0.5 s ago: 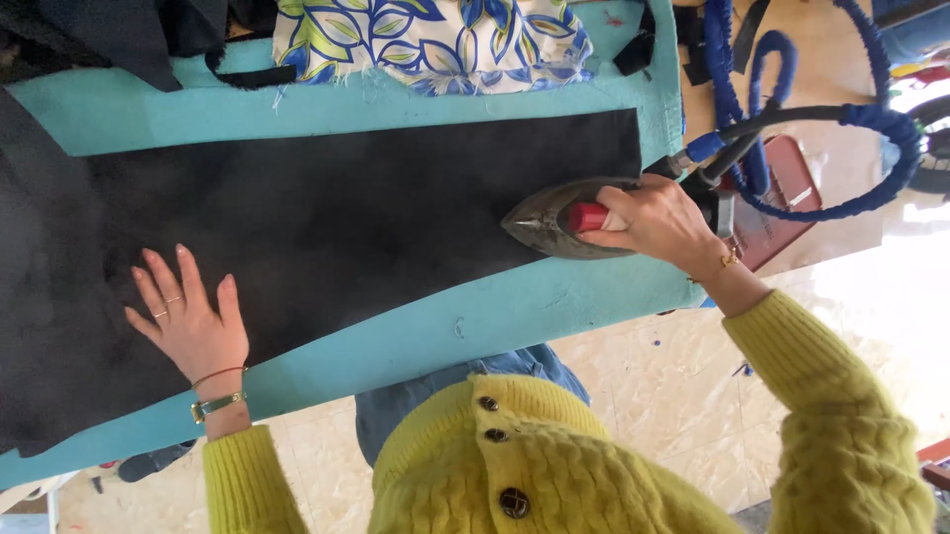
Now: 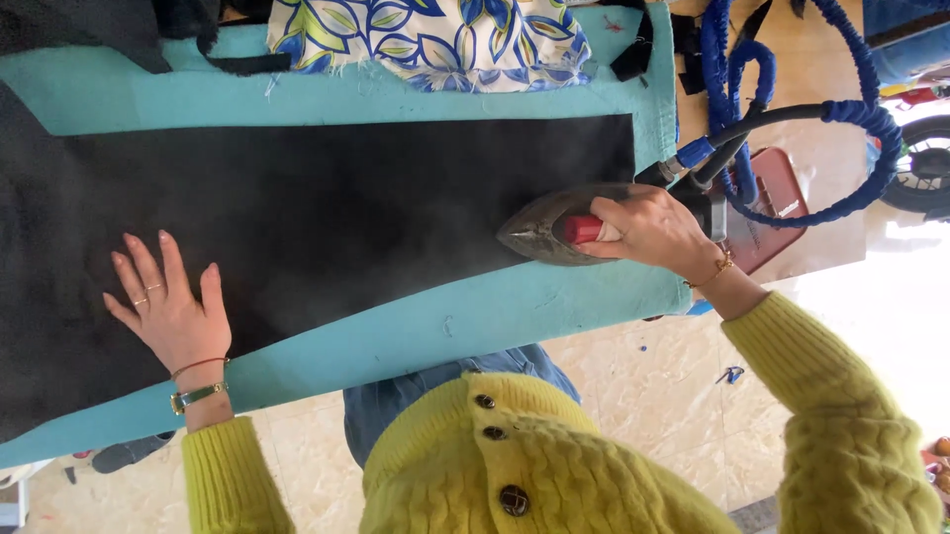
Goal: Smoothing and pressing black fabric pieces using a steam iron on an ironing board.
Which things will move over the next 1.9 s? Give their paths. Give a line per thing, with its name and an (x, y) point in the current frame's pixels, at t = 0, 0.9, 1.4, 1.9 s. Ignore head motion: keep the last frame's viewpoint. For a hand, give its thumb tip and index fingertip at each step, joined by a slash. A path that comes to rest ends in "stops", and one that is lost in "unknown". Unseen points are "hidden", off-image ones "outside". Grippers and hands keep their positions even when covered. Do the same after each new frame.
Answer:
steam iron with red-tipped handle: (583, 227) (420, 270) (535, 299) (698, 264)
right hand: (580, 244)/(613, 225) (405, 295)/(425, 257) (528, 324)/(548, 290) (692, 267)/(714, 245)

